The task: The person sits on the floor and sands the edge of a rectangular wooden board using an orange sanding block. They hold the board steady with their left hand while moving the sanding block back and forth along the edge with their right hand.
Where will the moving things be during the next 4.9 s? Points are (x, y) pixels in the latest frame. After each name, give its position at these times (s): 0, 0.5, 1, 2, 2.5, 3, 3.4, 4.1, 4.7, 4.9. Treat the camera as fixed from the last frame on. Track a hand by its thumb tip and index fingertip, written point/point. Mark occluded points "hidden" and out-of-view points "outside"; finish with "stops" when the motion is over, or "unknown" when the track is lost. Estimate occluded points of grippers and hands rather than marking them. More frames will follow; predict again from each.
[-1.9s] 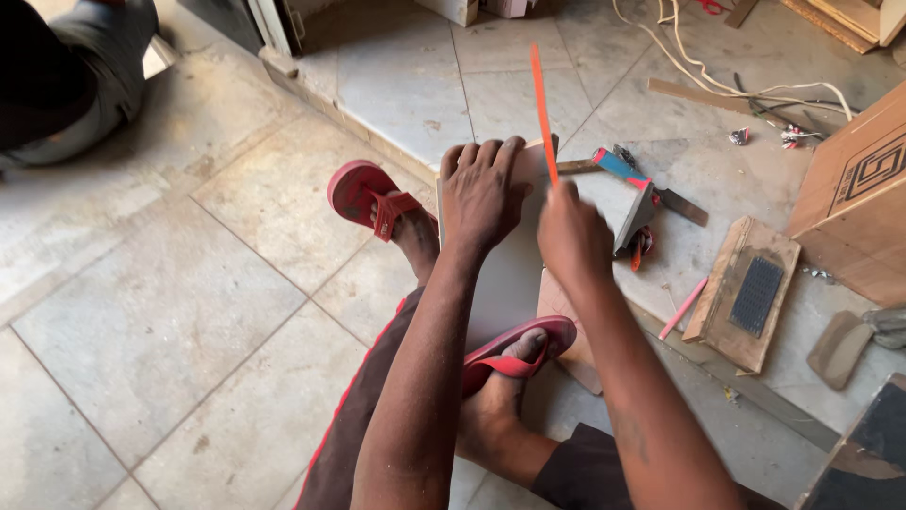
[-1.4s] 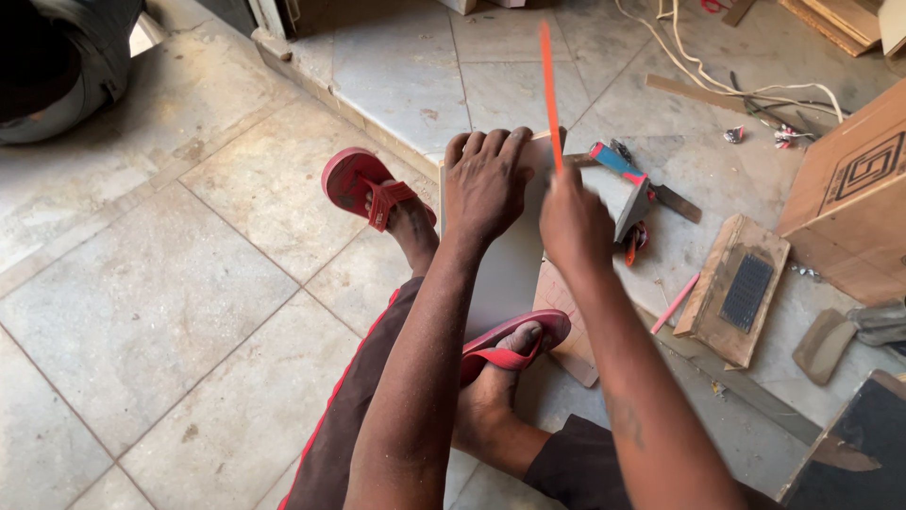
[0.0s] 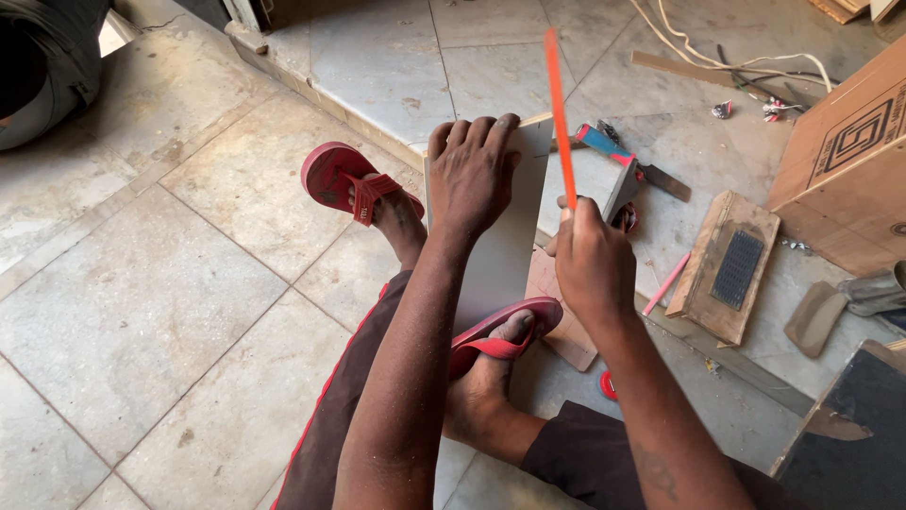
orange hacksaw blade: (562, 139) (551, 149) (542, 92) (558, 185) (570, 202) (574, 225) (568, 156) (567, 104) (570, 185) (579, 212)
grey laminated wooden board: (493, 249) (493, 248) (494, 251) (501, 255) (509, 260) stops
left hand: (512, 155)/(512, 118) (520, 153)/(514, 116) (522, 159)/(519, 119) (526, 164)/(514, 121) (534, 177)/(521, 151) (538, 185)/(545, 140) (534, 183)/(543, 143) (545, 190)/(536, 156) stops
right hand: (565, 214)/(564, 207) (554, 214)/(564, 212) (551, 149)/(561, 153) (554, 253)/(563, 252) (574, 283)/(588, 227) (579, 318)/(599, 260) (575, 238)/(589, 176) (577, 209)/(594, 136) (556, 293)/(577, 237) (579, 311)/(602, 259)

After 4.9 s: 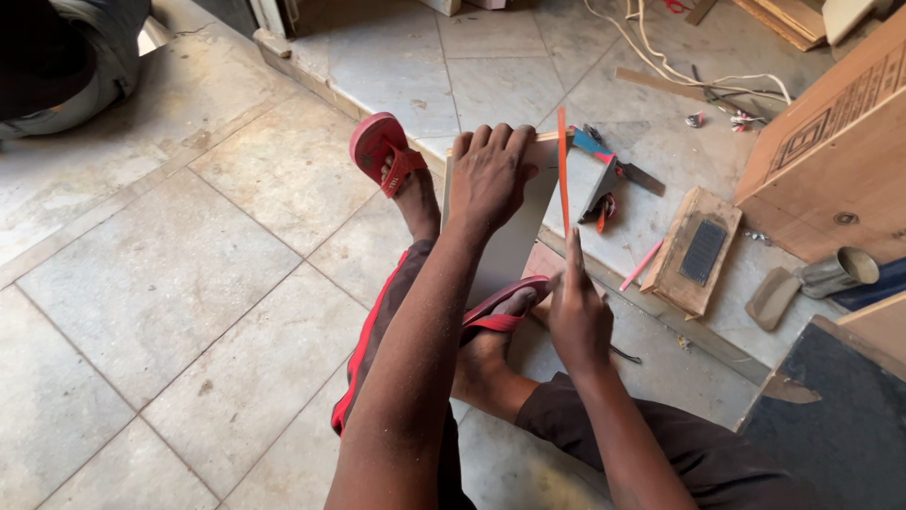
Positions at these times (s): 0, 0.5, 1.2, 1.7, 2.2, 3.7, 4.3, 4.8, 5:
orange hacksaw blade: (563, 190) (600, 229) (599, 227) (590, 169) (582, 187) (563, 135) (565, 134) (567, 138) (559, 205)
right hand: (563, 280)/(583, 230) (595, 278)/(592, 255) (615, 275)/(600, 227) (601, 188)/(609, 188) (578, 194)/(583, 176) (554, 153)/(564, 168) (555, 155)/(565, 168) (558, 152)/(567, 164) (550, 220)/(559, 230)

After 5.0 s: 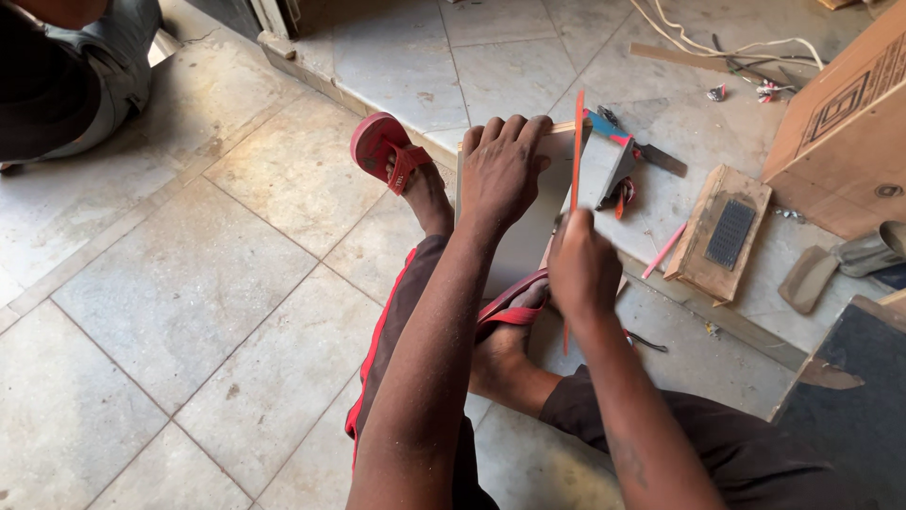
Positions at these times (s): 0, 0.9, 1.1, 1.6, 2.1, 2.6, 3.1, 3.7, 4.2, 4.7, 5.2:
orange hacksaw blade: (575, 195) (582, 126) (582, 196) (577, 199) (573, 196) (577, 175) (575, 181) (577, 197) (577, 204) stops
right hand: (566, 212)/(575, 222) (576, 153)/(585, 162) (573, 222)/(583, 212) (569, 228)/(576, 218) (564, 207)/(573, 217) (567, 193)/(578, 203) (567, 207)/(577, 210) (569, 221)/(575, 216) stops

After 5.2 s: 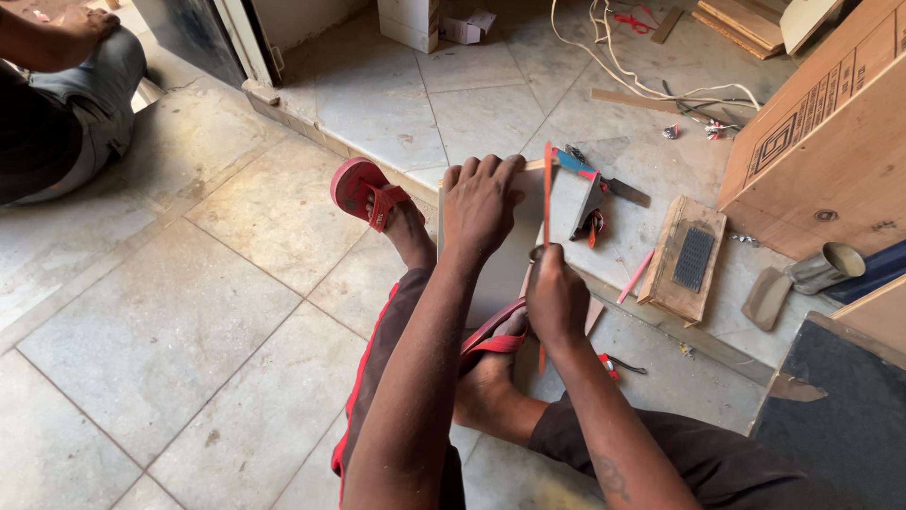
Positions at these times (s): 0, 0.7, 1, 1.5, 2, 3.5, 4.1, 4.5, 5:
orange hacksaw blade: (546, 235) (558, 248) (553, 249) (549, 213) (551, 162) (548, 180) (545, 211) (541, 152) (541, 155)
right hand: (538, 251)/(547, 248) (556, 268)/(563, 262) (551, 301)/(564, 275) (548, 266)/(557, 263) (549, 206)/(558, 201) (543, 244)/(551, 237) (539, 269)/(549, 259) (543, 205)/(550, 204) (540, 208)/(549, 211)

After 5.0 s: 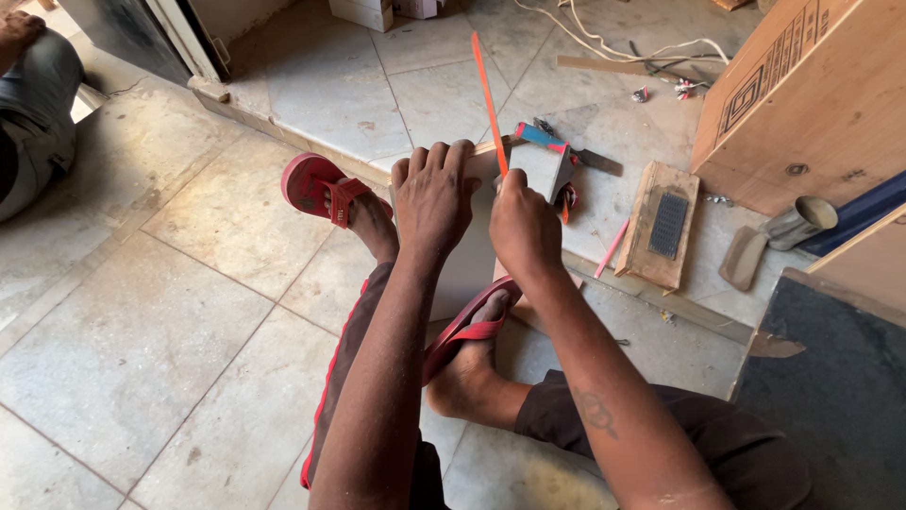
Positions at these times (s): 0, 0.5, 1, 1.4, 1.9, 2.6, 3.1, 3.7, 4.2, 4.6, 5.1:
orange hacksaw blade: (497, 136) (501, 148) (507, 148) (508, 175) (502, 182) (499, 203) (489, 200) (471, 178) (443, 178) (442, 184) (439, 165)
grey laminated wooden board: (464, 249) (468, 252) (465, 254) (470, 239) (468, 235) (461, 261) (454, 272) (440, 246) (419, 237) (408, 246) (416, 245)
left hand: (477, 182)/(466, 149) (478, 186)/(469, 151) (481, 188)/(472, 156) (469, 181)/(470, 149) (450, 219)/(455, 145) (453, 257)/(447, 173) (462, 221)/(437, 177) (451, 169)/(435, 164) (419, 159)/(400, 162) (416, 157)/(396, 166) (417, 139)/(403, 164)
right hand: (500, 192)/(509, 194) (505, 211)/(513, 207) (506, 214)/(512, 210) (515, 236)/(520, 231) (517, 232)/(521, 227) (517, 254)/(521, 247) (512, 254)/(512, 247) (474, 237)/(483, 236) (455, 235)/(456, 231) (451, 239)/(456, 206) (455, 240)/(452, 186)

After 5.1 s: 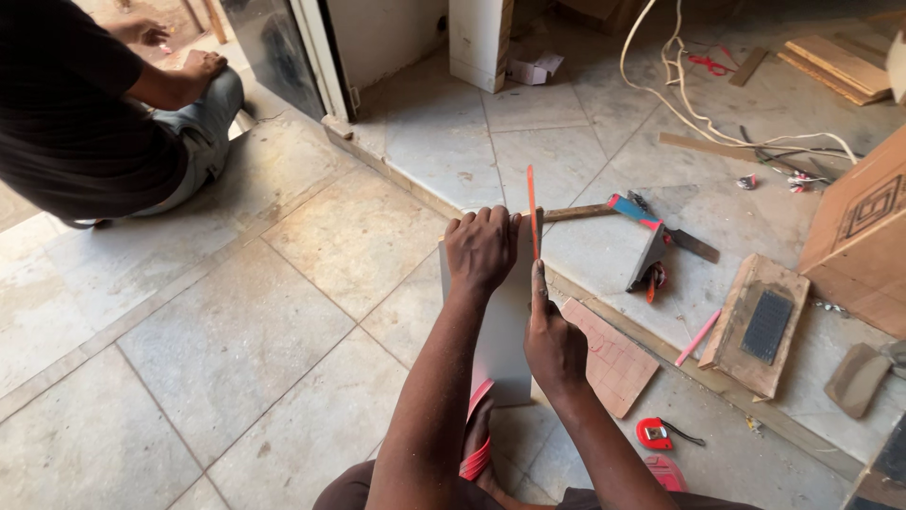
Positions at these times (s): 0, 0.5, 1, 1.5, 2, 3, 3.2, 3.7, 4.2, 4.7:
orange hacksaw blade: (535, 238) (520, 197) (532, 200) (527, 234) (525, 267) (513, 250) (507, 247) (512, 191) (517, 224) (515, 256)
grey laminated wooden board: (501, 312) (495, 314) (499, 311) (494, 306) (491, 309) (479, 309) (477, 310) (486, 320) stops
left hand: (518, 213)/(500, 232) (511, 213)/(492, 229) (519, 213)/(500, 229) (511, 210)/(495, 226) (498, 211)/(482, 227) (485, 217)/(468, 228) (486, 218)/(469, 230) (502, 227)/(484, 235) stops
right hand: (539, 311)/(546, 261) (533, 271)/(539, 215) (538, 268)/(547, 220) (532, 301)/(542, 256) (527, 331)/(534, 291) (525, 320)/(532, 273) (519, 318)/(525, 274) (521, 261)/(529, 215) (520, 288)/(530, 245) (523, 324)/(531, 286)

